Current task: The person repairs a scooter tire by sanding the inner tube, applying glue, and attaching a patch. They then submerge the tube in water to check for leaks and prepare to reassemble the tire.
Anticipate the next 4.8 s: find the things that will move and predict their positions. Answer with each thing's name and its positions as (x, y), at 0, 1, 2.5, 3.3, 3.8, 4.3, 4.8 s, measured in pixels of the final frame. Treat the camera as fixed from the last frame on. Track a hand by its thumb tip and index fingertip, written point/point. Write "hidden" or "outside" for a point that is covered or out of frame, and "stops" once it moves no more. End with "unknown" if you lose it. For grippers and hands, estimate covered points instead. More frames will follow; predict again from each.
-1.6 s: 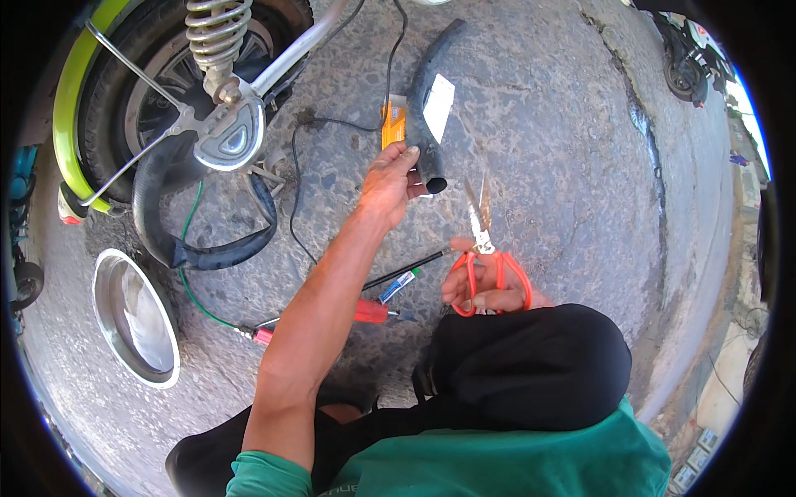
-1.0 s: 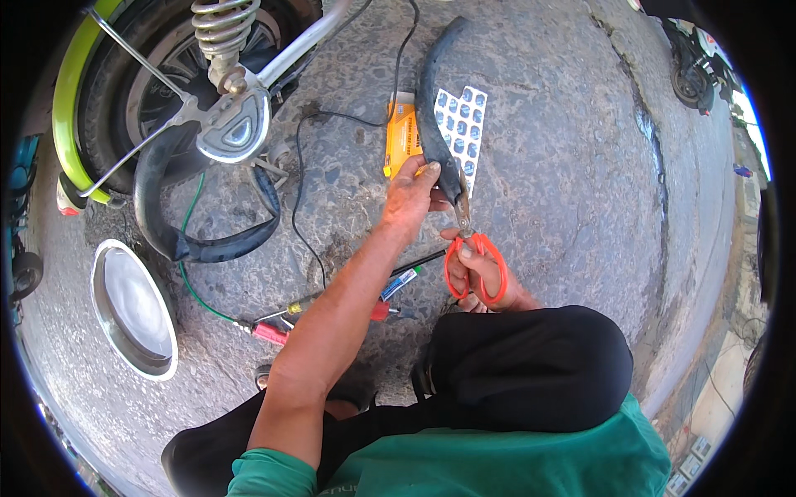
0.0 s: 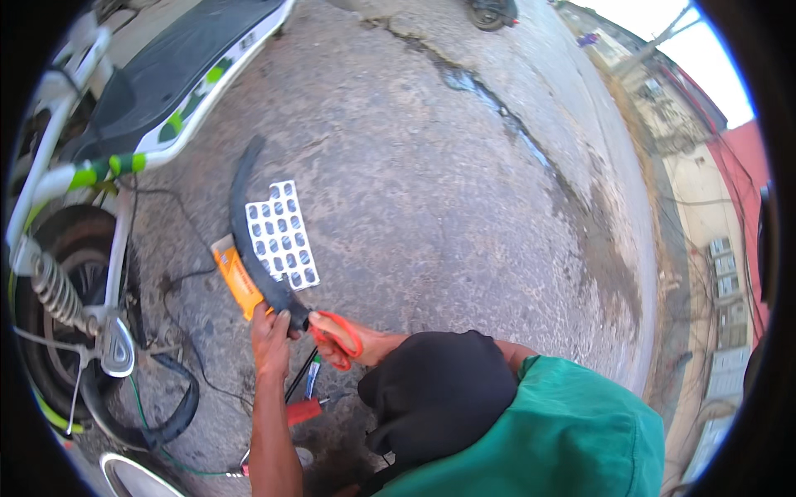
black rubber tube offcut: (241, 236) (287, 247) (317, 234) (313, 253) (306, 257) (341, 268) (280, 267)
red-handled scissors: (311, 322) (334, 322) (339, 269) (344, 282) (338, 285) (353, 245) (322, 284)
left hand: (289, 314)/(281, 298) (301, 282)/(310, 288) (294, 275)/(311, 280) (306, 267)/(306, 268) (306, 275)/(310, 284) (336, 297)/(337, 308) (271, 272)/(277, 273)
right hand: (316, 312)/(323, 341) (335, 307)/(346, 334) (333, 277)/(332, 279) (345, 283)/(351, 308) (336, 281)/(335, 297) (349, 238)/(342, 264) (311, 299)/(314, 280)

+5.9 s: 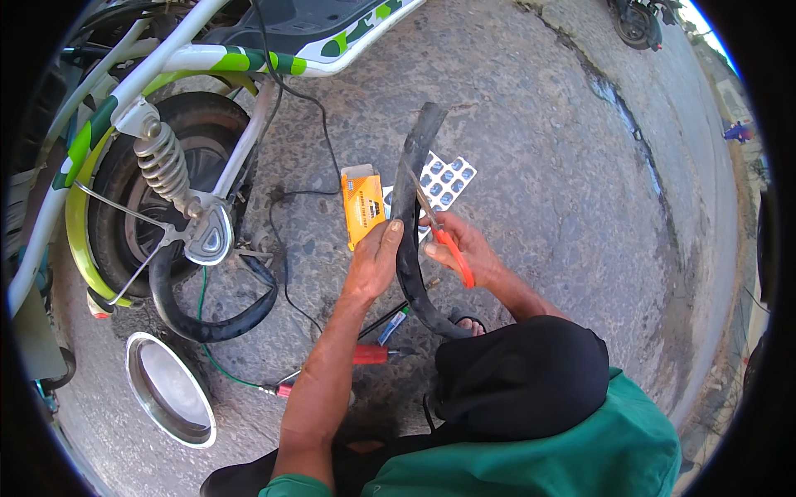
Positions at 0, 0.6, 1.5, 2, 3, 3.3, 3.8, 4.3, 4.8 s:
black rubber tube offcut: (405, 224) (396, 224) (410, 239) (426, 254) (429, 320) stops
red-handled scissors: (439, 232) (421, 244) (436, 229) (454, 220) (513, 229) stops
sheet of tire patches: (440, 186) (440, 186) (440, 186) (440, 186) (440, 186) (424, 200) (447, 199) (461, 193) (464, 210)
single foil-backed tire patch: hidden hidden hidden hidden hidden hidden (422, 256) (424, 263) (382, 260)
left hand: (401, 224)/(398, 219) (378, 193)/(393, 195) (402, 220)/(406, 239) (428, 255)/(432, 269) (420, 293)/(411, 280) (409, 293)/(401, 282) (404, 292)/(398, 282) (385, 282)/(384, 274) (375, 257)/(375, 250)
right hand: (424, 249)/(422, 225) (411, 261)/(406, 237) (424, 234)/(431, 219) (457, 216)/(446, 215) (452, 230)/(447, 200) (411, 214)/(399, 191) (430, 251)/(416, 231) (429, 265)/(422, 255) (388, 273)/(389, 264)

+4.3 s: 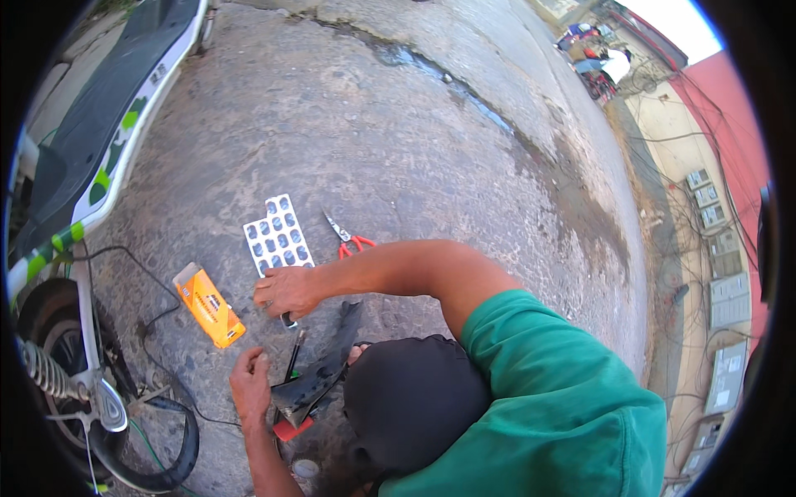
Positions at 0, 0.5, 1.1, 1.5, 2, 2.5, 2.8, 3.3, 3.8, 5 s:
sheet of tire patches: (279, 242) (294, 253) stops
single foil-backed tire patch: (289, 319) (248, 341) (267, 357) (243, 363) (250, 401) outside outside outside outside outside
white-backed patch strip: hidden hidden hidden (269, 278) (255, 295) stops
black scooter inner tube: (147, 482) (147, 482) (147, 482) (147, 482) (147, 482) (147, 482) (163, 483) (174, 489) outside outside
left hand: (264, 357)/(261, 350) (240, 342)/(238, 335) (262, 357)/(260, 357) (235, 361)/(235, 358) (238, 398)/(231, 389) outside outside outside outside outside
right hand: (294, 318)/(282, 313) (258, 350)/(256, 341) (263, 355)/(271, 349) (256, 274)/(260, 283) (247, 373)/(244, 363) (205, 479)/(193, 461) (178, 455)/(153, 430) (202, 461)/(178, 456) (232, 480)/(211, 486) outside/(206, 489)

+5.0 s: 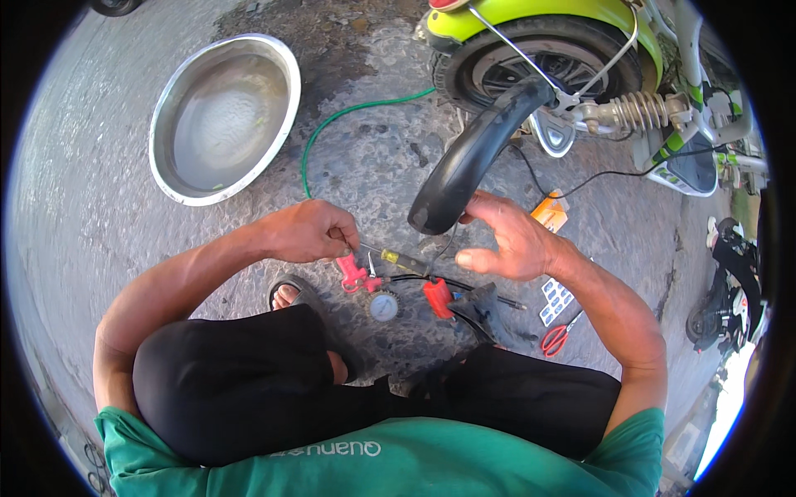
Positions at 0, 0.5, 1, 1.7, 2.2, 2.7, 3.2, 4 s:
single foil-backed tire patch: (352, 248) (340, 236) (337, 237) (340, 235) (326, 171) (377, 117) (363, 105) (377, 121)
black scooter inner tube: (450, 184) (392, 128) (443, 46) (529, 69) (448, 35) (411, 48) (373, 80) (383, 98)
left hand: (342, 251)/(350, 247) (336, 240)/(339, 236) (336, 238)/(337, 232) (339, 237)/(341, 233) (320, 182)/(334, 172) (364, 116)/(368, 110) (358, 98)/(363, 101) (370, 114)/(376, 113)
right hand: (467, 261)/(444, 214) (431, 119)/(409, 144) (566, 22)/(490, 21) (649, 62)/(600, 40) (577, 15)/(479, 22) (449, 90)/(410, 74) (429, 185)/(419, 165) (411, 218)/(413, 202)

